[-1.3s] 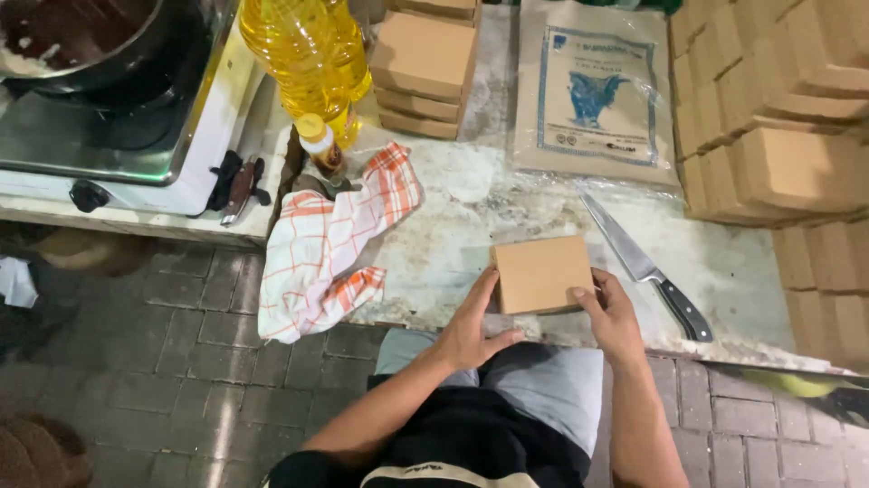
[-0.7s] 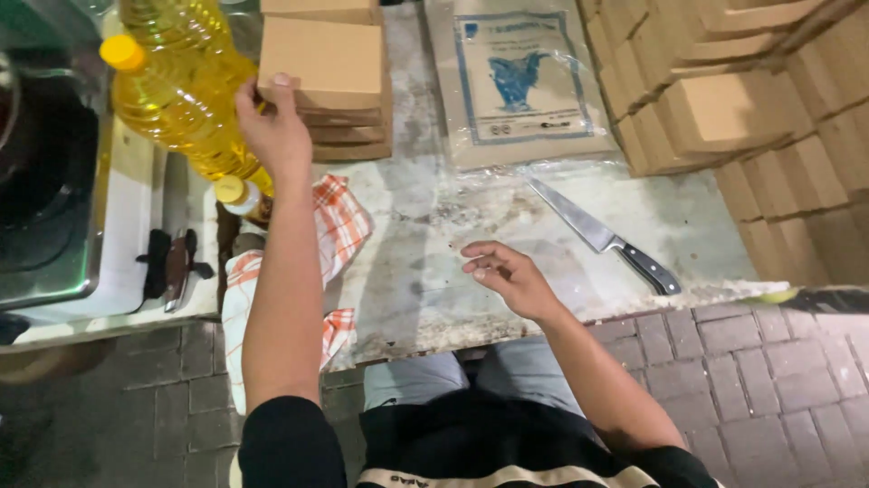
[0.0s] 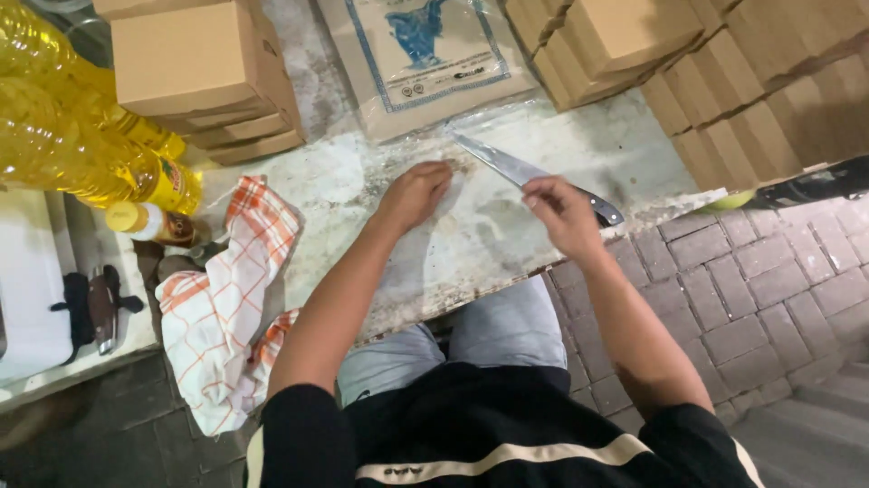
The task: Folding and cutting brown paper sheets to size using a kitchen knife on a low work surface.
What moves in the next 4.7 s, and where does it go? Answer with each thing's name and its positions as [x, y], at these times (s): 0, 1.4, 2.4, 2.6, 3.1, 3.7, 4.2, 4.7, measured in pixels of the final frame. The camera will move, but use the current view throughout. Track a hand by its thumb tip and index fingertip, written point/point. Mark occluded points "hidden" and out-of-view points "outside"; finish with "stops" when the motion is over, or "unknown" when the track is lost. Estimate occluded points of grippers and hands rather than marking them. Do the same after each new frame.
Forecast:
brown paper sheet: hidden hidden hidden hidden [498, 168] [497, 289] [464, 293] [459, 285]
left hand: [444, 185]/[454, 175] [438, 122]/[435, 118] [434, 121]/[435, 116] [432, 125]/[431, 123] [485, 232]/[482, 226] [436, 408]/[436, 400] [391, 316]/[350, 293] [408, 310]/[352, 289]
right hand: [528, 199]/[526, 188] [495, 244]/[491, 240] [494, 248]/[492, 245] [494, 247]/[492, 244] [496, 245]/[496, 243] [618, 228]/[556, 212] [532, 298]/[536, 278] [518, 310]/[521, 295]

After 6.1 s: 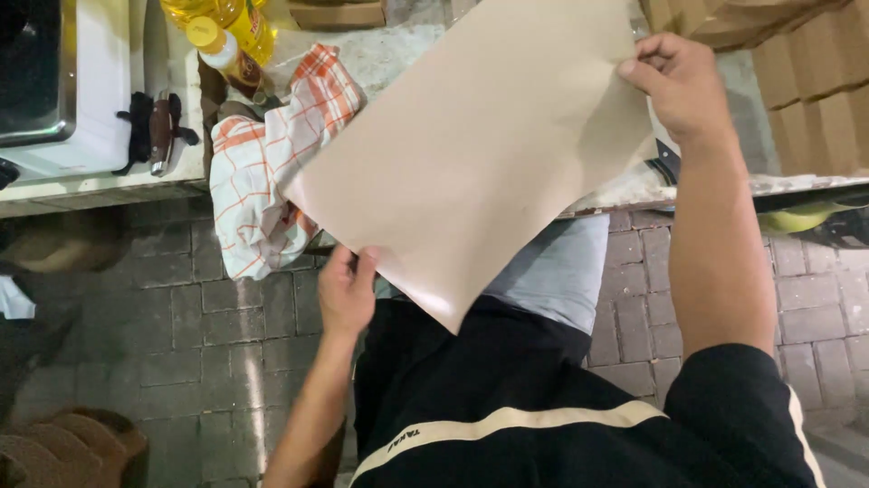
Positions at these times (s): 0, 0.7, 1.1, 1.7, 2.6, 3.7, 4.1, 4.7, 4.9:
brown paper sheet: [468, 149] [563, 200] [507, 166] [477, 207] [483, 167] [483, 150] [490, 145] stops
left hand: [370, 251]/[370, 244] [364, 66]/[361, 57] [358, 173]/[356, 135] [417, 285]/[423, 267] [408, 154]/[386, 169] [551, 174]/[568, 118] [550, 172]/[571, 111] [551, 168]/[567, 108] [550, 169]/[565, 108]
right hand: [622, 67]/[630, 63] [731, 264]/[728, 275] [512, 282]/[506, 282] [571, 313]/[593, 257] [570, 182]/[577, 187] [564, 176]/[570, 176] [563, 180]/[572, 173] [566, 178]/[573, 168] [564, 176]/[574, 164]

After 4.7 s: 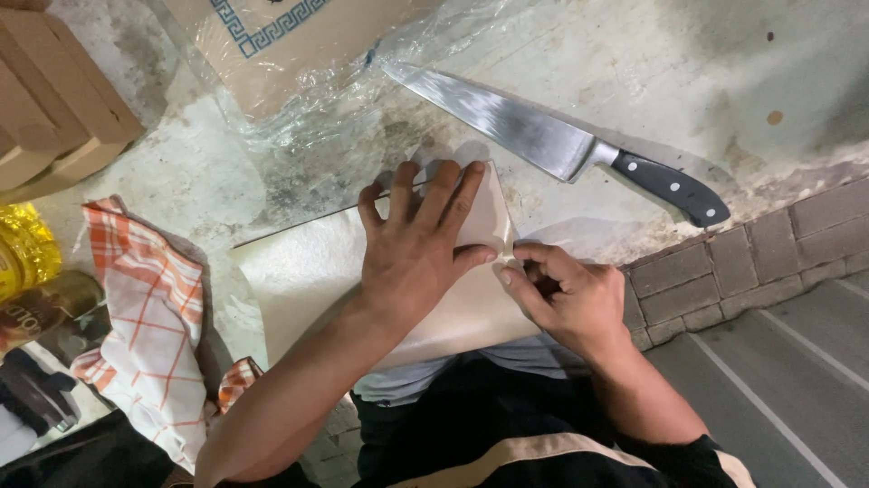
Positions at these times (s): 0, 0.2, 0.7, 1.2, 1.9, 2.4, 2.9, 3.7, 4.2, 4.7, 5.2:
brown paper sheet: [383, 275] [384, 275] [380, 276] [384, 276] [382, 286] [377, 293] [385, 279] [389, 301] [387, 297] [362, 300] [340, 319]
left hand: [488, 250]/[479, 165] [487, 251]/[475, 164] [487, 248]/[470, 161] [494, 249]/[473, 159] [491, 248]/[469, 166] [494, 245]/[453, 165] [491, 251]/[456, 181] [498, 310]/[476, 196] [497, 307]/[474, 196] [505, 339]/[499, 288] [425, 449]/[432, 422]
right hand: [511, 273]/[518, 255] [506, 280]/[517, 252] [515, 321]/[519, 270] [514, 317]/[522, 298] [534, 325]/[562, 304] [530, 342]/[506, 327] [531, 353]/[554, 335] [552, 322]/[532, 337] [567, 326]/[552, 339] [505, 323]/[510, 334] [467, 355]/[466, 364]

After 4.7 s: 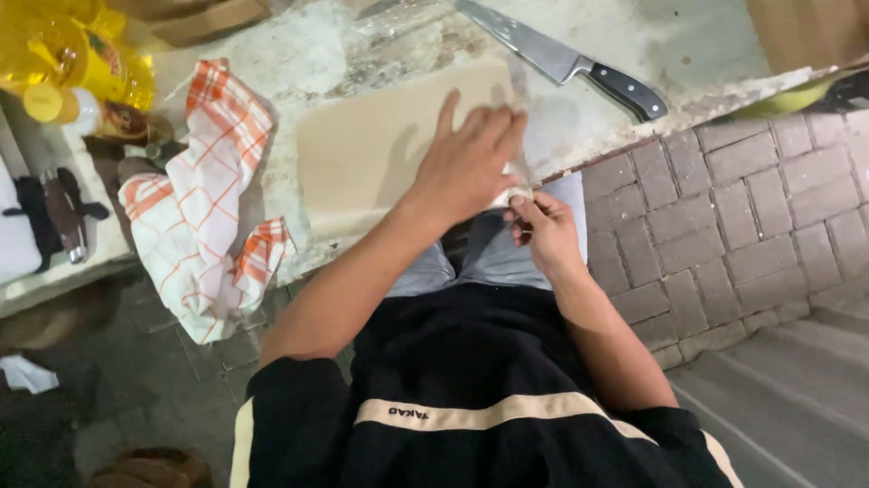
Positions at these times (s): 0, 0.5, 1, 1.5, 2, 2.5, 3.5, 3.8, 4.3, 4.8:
brown paper sheet: [407, 149] [394, 145] [355, 130] [366, 106] [387, 111] [410, 132] [417, 138] [411, 136] [414, 132] [418, 133]
left hand: [519, 182]/[523, 114] [455, 232]/[459, 228] [421, 205]/[429, 202] [438, 178]/[425, 163] [339, 130]/[271, 108] [369, 198]/[333, 172] [352, 146]/[312, 115] [345, 150]/[315, 117] [345, 145]/[315, 107] [327, 115]/[314, 98]
right hand: [513, 198]/[516, 210] [480, 228]/[477, 241] [476, 177]/[479, 156] [461, 170]/[453, 156] [476, 160]/[463, 151] [442, 213]/[440, 159] [419, 209]/[425, 180] [413, 209]/[422, 176] [413, 206]/[425, 171] [413, 201]/[424, 173]

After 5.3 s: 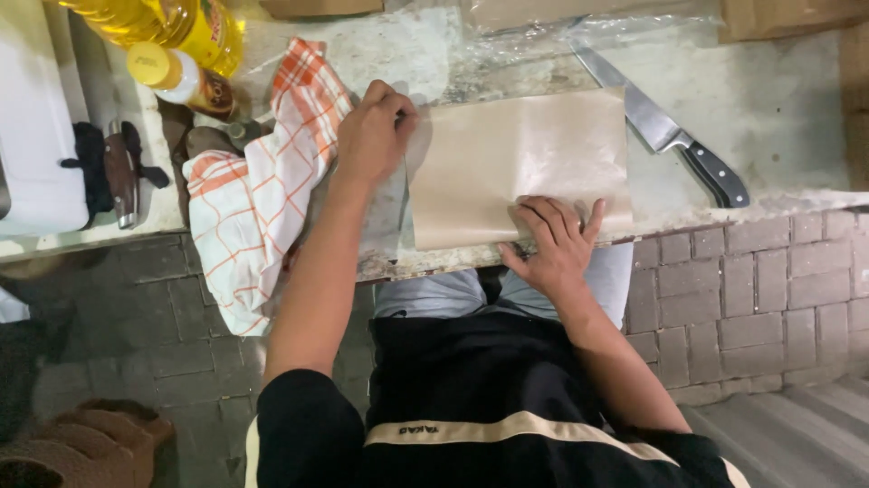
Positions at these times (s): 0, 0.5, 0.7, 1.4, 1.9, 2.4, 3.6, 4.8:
brown paper sheet: [519, 168] [520, 174] [522, 173] [523, 168] [520, 170] [516, 177] [527, 173] [510, 185]
left hand: [412, 118]/[407, 118] [421, 119]/[410, 108] [421, 119]/[412, 112] [421, 126]/[406, 111] [420, 129]/[410, 127] [405, 133]/[413, 138] [467, 255]/[455, 214] [437, 259]/[398, 206]
right hand: [497, 236]/[516, 211] [500, 240]/[521, 211] [502, 243]/[524, 215] [512, 242]/[528, 215] [505, 244]/[525, 215] [481, 244]/[522, 221] [525, 243]/[563, 211] [527, 243]/[585, 185]

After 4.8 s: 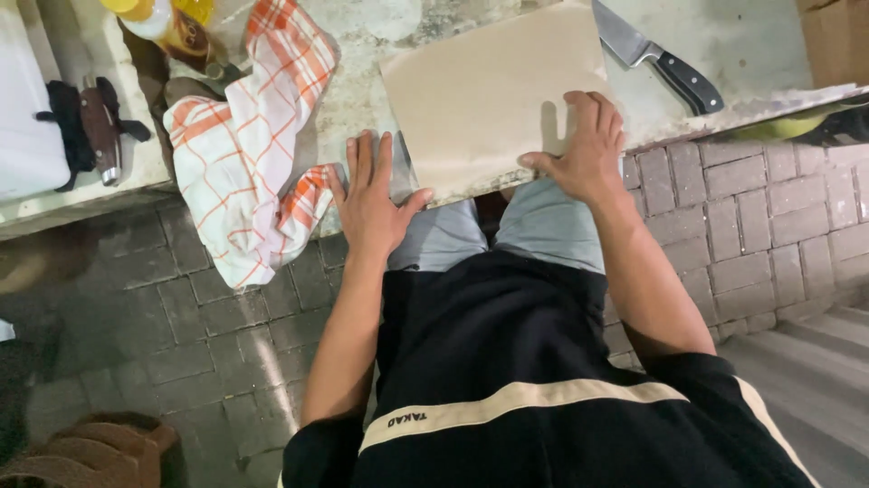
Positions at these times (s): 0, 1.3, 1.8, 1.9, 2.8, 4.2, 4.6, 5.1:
brown paper sheet: [496, 102] [430, 119] [449, 101] [454, 96] [470, 98] [453, 88] [452, 95] [454, 83]
black-handled kitchen knife: [641, 49] [693, 109] [618, 250] [632, 261] [586, 259] [536, 197] stops
left hand: [432, 189]/[387, 137] [499, 263]/[509, 194] [498, 188]/[487, 195] [515, 197]/[499, 175] [527, 190]/[523, 184] [499, 210]/[517, 138] [544, 144]/[530, 101] [544, 154]/[524, 100]
right hand: [519, 157]/[569, 98] [712, 159]/[696, 152] [608, 299]/[610, 289] [617, 313]/[622, 312] [592, 306]/[594, 292] [537, 248]/[535, 238] stops

